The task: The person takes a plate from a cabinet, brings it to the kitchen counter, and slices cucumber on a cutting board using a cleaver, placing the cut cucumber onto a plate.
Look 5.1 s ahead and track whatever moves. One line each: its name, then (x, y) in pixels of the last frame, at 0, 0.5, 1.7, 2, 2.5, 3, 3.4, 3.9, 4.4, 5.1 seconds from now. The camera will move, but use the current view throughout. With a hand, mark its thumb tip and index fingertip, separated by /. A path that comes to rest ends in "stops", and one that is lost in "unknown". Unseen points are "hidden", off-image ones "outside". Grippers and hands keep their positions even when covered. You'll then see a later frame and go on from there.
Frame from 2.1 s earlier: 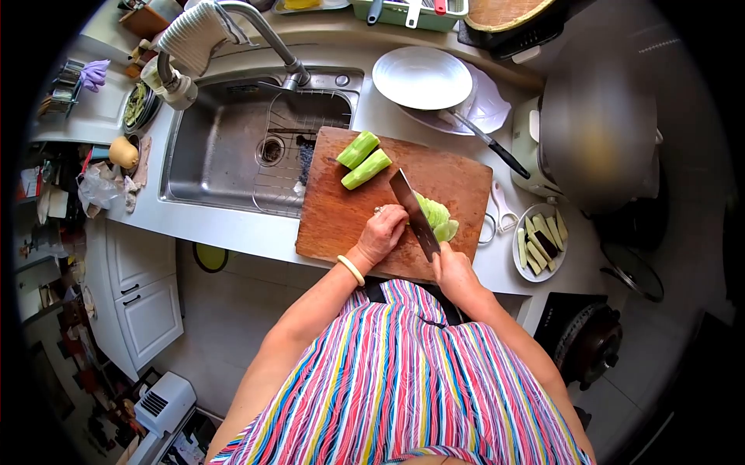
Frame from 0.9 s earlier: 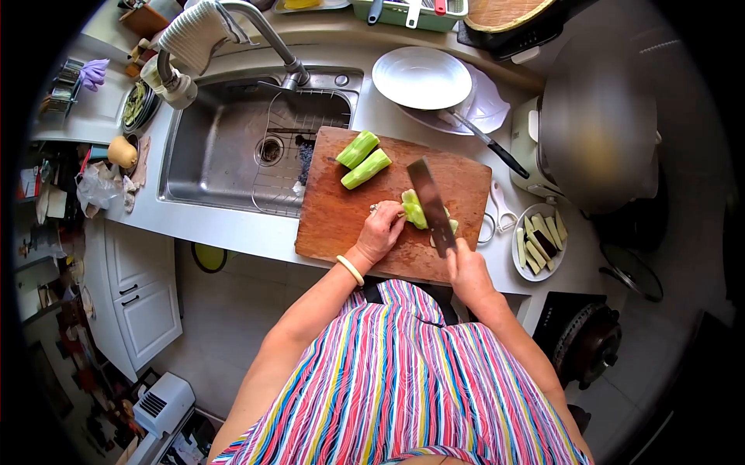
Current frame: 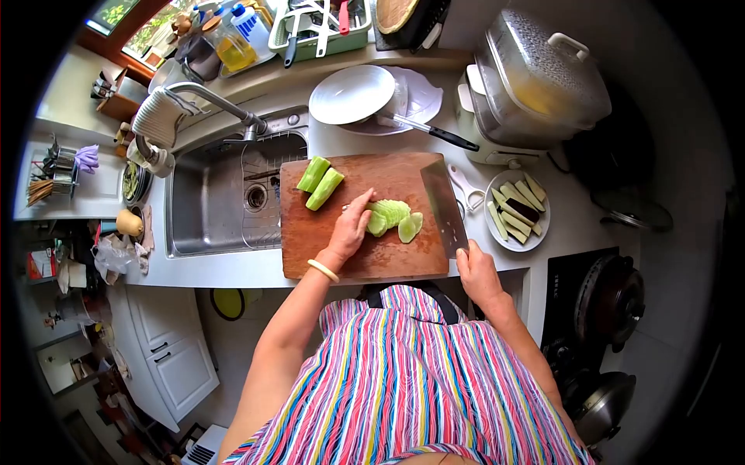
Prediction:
steel cleaver: (446, 213) (451, 211) (415, 248) (411, 250) (432, 232) (433, 230) (427, 230) (428, 230) (408, 236) (357, 258)
pile of cucumber slices: (390, 216) (392, 220) (371, 218) (371, 217) (374, 216) (366, 217) (359, 221) stops
small cucumber end piece: hidden hidden hidden hidden hidden hidden hidden (339, 225) (329, 248) (323, 253)
left hand: (373, 215)/(372, 192) (409, 219)/(418, 211) (356, 195)/(353, 192) (369, 208)/(369, 200) (377, 237)/(369, 200) (355, 239)/(340, 209) (356, 229)/(342, 208) (343, 234)/(336, 222) (326, 253)/(325, 246) (321, 261)/(317, 257)
right hand: (458, 251)/(463, 252) (465, 249)/(470, 252) (439, 275)/(443, 276) (434, 277)/(440, 277) (450, 265)/(454, 266) (451, 264)/(456, 266) (448, 263)/(452, 265) (448, 263)/(453, 266) (429, 265)/(432, 272) (382, 272)/(385, 279)

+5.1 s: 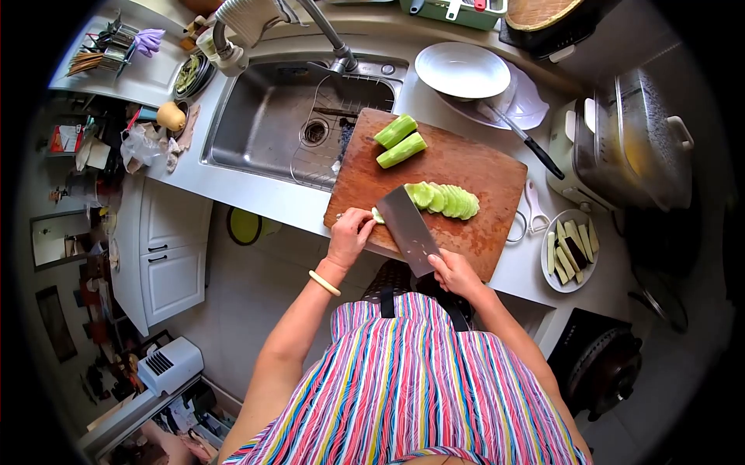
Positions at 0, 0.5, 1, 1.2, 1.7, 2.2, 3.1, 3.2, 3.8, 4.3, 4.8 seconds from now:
steel cleaver: (411, 234) (408, 233) (400, 224) (398, 223) (433, 209) (465, 218) (487, 219) (490, 219) (504, 224) stops
small cucumber end piece: (377, 215) (376, 217) (377, 217) (377, 217) (378, 216) (381, 218) (408, 212) hidden hidden hidden hidden
left hand: (371, 222)/(369, 217) (372, 220)/(370, 216) (372, 219)/(371, 216) (371, 220)/(371, 217) (371, 224)/(370, 219) (376, 223)/(376, 209) (402, 217)/(406, 207) (407, 205)/(416, 193) (416, 216)/(422, 181) (406, 211)/(396, 196) (399, 199)/(404, 186)
right hand: (431, 258)/(430, 266) (429, 254)/(430, 265) (419, 246)/(421, 258) (414, 244)/(418, 255) (449, 238)/(443, 244) (477, 250)/(472, 258) (495, 252)/(491, 261) (498, 253)/(492, 261) (508, 258)/(502, 268) (501, 254)/(494, 260) (505, 255)/(497, 260)

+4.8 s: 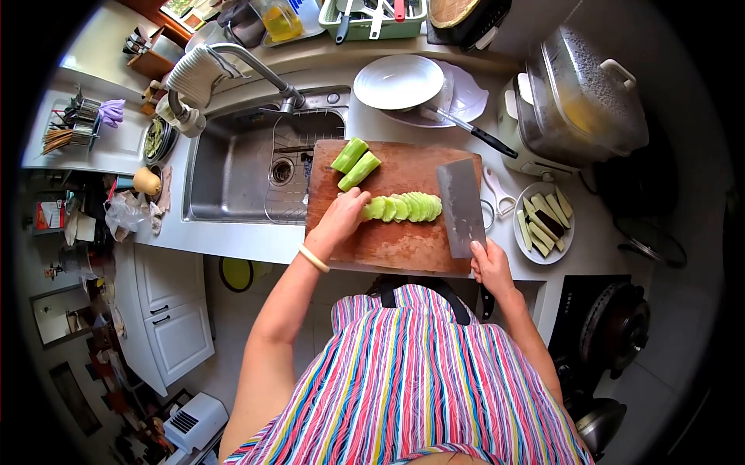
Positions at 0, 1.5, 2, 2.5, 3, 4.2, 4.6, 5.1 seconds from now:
steel cleaver: (462, 213) (462, 221) (448, 206) (438, 202) (432, 200) (427, 200) stops
pile of cucumber slices: (403, 208) (420, 207) stops
left hand: (365, 216)/(367, 204) (429, 223)/(421, 188) (420, 210)/(426, 204) (420, 208)/(426, 200) (421, 207)/(424, 200) (414, 208)/(419, 201) stops
right hand: (474, 243)/(469, 250) (473, 251)/(474, 226) (461, 245)/(463, 229) (455, 239)/(457, 229) (451, 236)/(453, 227) (442, 240)/(445, 231) stops

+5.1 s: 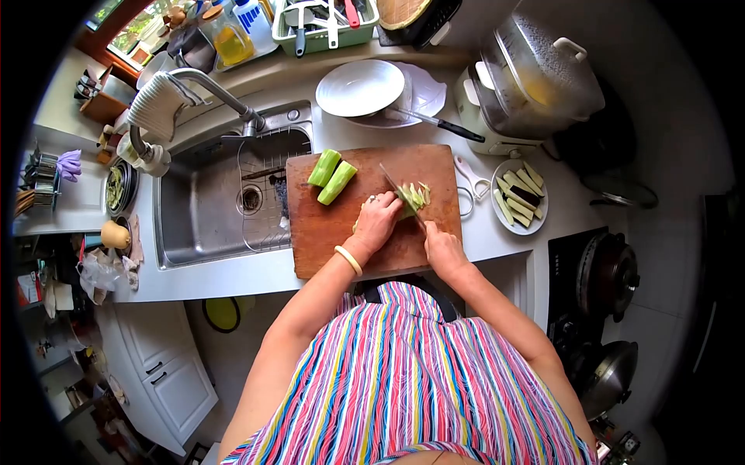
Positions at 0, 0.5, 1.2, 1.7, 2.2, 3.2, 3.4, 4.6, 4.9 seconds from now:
left hand: (396, 211)/(399, 203) (391, 213)/(395, 206) (391, 213)/(395, 206) (389, 215)/(391, 209) (389, 213)/(391, 207) (379, 232)/(370, 193) (376, 233)/(366, 197) (368, 232)/(370, 224) (378, 222)/(383, 214)
right hand: (429, 234)/(430, 227) (426, 238)/(428, 230) (424, 240)/(426, 232) (424, 243)/(427, 234) (423, 244)/(425, 237) stops

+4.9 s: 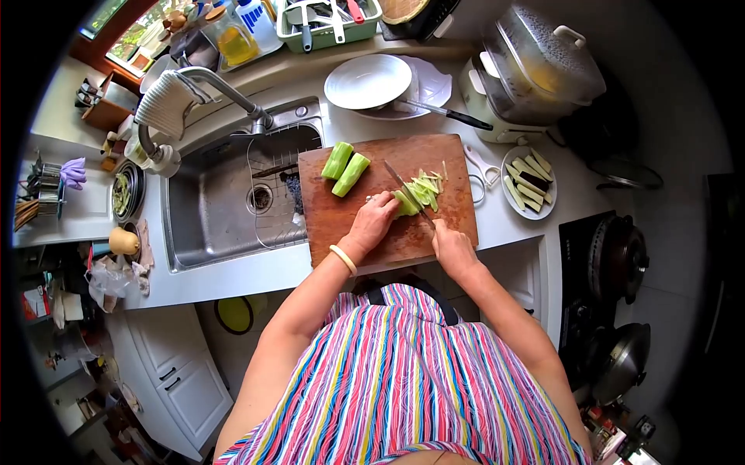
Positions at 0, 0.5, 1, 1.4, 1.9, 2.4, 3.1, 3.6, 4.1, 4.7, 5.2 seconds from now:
steel cleaver: (411, 195) (408, 205) (409, 209) (405, 205) (405, 205) (400, 207) stops
left hand: (394, 211)/(398, 203) (391, 209)/(399, 198) (391, 209)/(396, 199) (392, 211)/(395, 203) (387, 212)/(391, 205) (388, 213)/(392, 204) (365, 207)/(365, 200) (368, 230)/(370, 221) (375, 224)/(375, 215) (381, 216)/(386, 206) (382, 217)/(385, 207)
right hand: (436, 235)/(438, 227) (435, 239)/(437, 230) (433, 240)/(435, 234) (429, 245)/(432, 238) (429, 243)/(431, 232) (427, 242)/(430, 235) stops

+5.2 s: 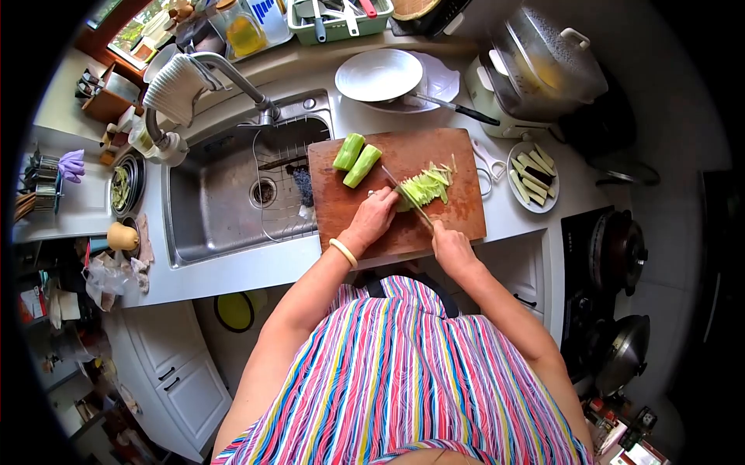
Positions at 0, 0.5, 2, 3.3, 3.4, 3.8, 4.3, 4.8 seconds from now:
steel cleaver: (410, 199) (405, 199) (399, 204) stops
left hand: (394, 208)/(397, 198) (392, 209)/(395, 199) (392, 211)/(391, 206) (385, 214)/(386, 208) (384, 213)/(385, 207) (363, 208)/(369, 197) (373, 206)/(370, 197) (385, 224)/(384, 215)

